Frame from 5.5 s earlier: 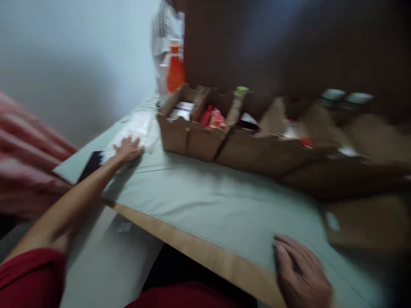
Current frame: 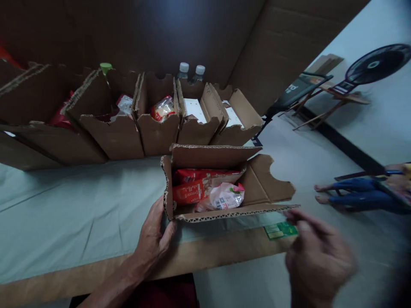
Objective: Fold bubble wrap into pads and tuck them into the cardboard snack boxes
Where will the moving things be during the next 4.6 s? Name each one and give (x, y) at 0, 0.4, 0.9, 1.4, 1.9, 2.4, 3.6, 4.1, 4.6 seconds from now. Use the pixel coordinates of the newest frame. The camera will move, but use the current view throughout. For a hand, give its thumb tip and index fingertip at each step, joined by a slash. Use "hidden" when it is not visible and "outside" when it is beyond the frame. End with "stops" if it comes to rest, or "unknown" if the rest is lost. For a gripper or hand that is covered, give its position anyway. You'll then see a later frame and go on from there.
cardboard box of red and pink snack packets: (222, 187) (225, 189) (217, 187) (219, 180) (225, 162) (218, 168) (216, 183) (200, 208) (160, 220)
left hand: (171, 219)/(171, 198) (171, 219)/(172, 202) (169, 220)/(167, 195) (168, 218)/(168, 193) outside outside (168, 232)/(158, 194) unknown

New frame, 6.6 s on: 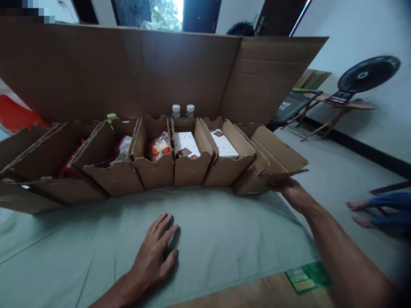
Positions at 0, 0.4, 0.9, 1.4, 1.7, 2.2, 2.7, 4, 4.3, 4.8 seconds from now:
cardboard box of red and pink snack packets: (268, 163) (260, 152) (258, 152) stops
small bubble wrap sheet: hidden hidden hidden outside outside outside outside (146, 252) (143, 261) (133, 283)
left hand: (170, 248)/(178, 227) (173, 249)/(180, 228) (107, 271)/(114, 241) outside outside outside outside (111, 245)/(121, 232) (106, 240)/(110, 236) (143, 242)/(152, 216)
right hand: (266, 181)/(265, 176) (254, 168)/(251, 166) unknown

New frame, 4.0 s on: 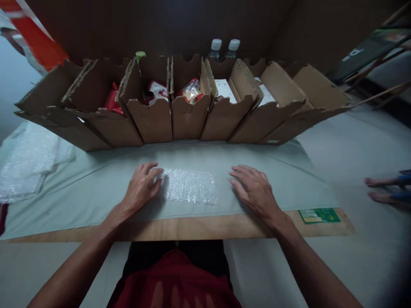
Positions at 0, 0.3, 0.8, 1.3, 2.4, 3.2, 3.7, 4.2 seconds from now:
small bubble wrap sheet: (188, 186) (186, 190) (186, 199) (185, 184) (191, 193) (232, 196) (240, 195) (241, 195)
left hand: (158, 178)/(164, 171) (152, 176)/(154, 174) (186, 178)/(193, 159) (175, 201)/(181, 189) (168, 208)/(166, 196) (228, 196)/(218, 190) (233, 188)/(222, 188) (234, 189)/(223, 189)
right hand: (232, 179)/(227, 175) (208, 180)/(207, 180) (201, 213)/(192, 205) (209, 217)/(205, 202) (196, 200)/(191, 193) (240, 199)/(239, 191) (313, 138)/(317, 121) unknown

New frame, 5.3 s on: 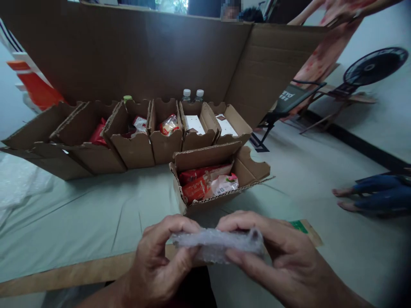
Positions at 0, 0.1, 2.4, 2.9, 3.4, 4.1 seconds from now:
cardboard box of red and pink snack packets: (215, 178) (215, 178) (186, 177) (261, 204) (279, 197) (259, 138)
small bubble wrap sheet: (217, 244) (264, 205) (164, 191) hidden hidden hidden
left hand: (193, 241)/(195, 231) (201, 242)/(192, 207) (165, 214)/(154, 192) (232, 287)/(229, 235) (238, 251)/(236, 206) (188, 227)/(198, 221)
right hand: (232, 254)/(219, 223) (263, 196)/(257, 190) (212, 199)/(214, 192) (276, 204)/(274, 194) (254, 225)/(255, 219) (252, 159)/(254, 150)

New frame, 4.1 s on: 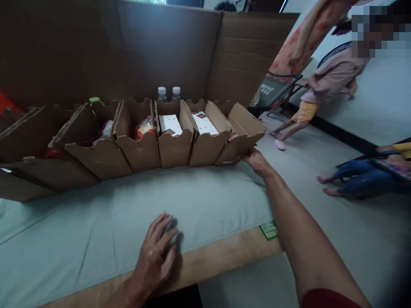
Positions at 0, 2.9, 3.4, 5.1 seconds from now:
cardboard box with a white carton: (207, 133) (159, 176) (168, 173) (164, 170)
left hand: (168, 241)/(179, 232) (134, 213)/(129, 199) (138, 206)/(132, 181) outside

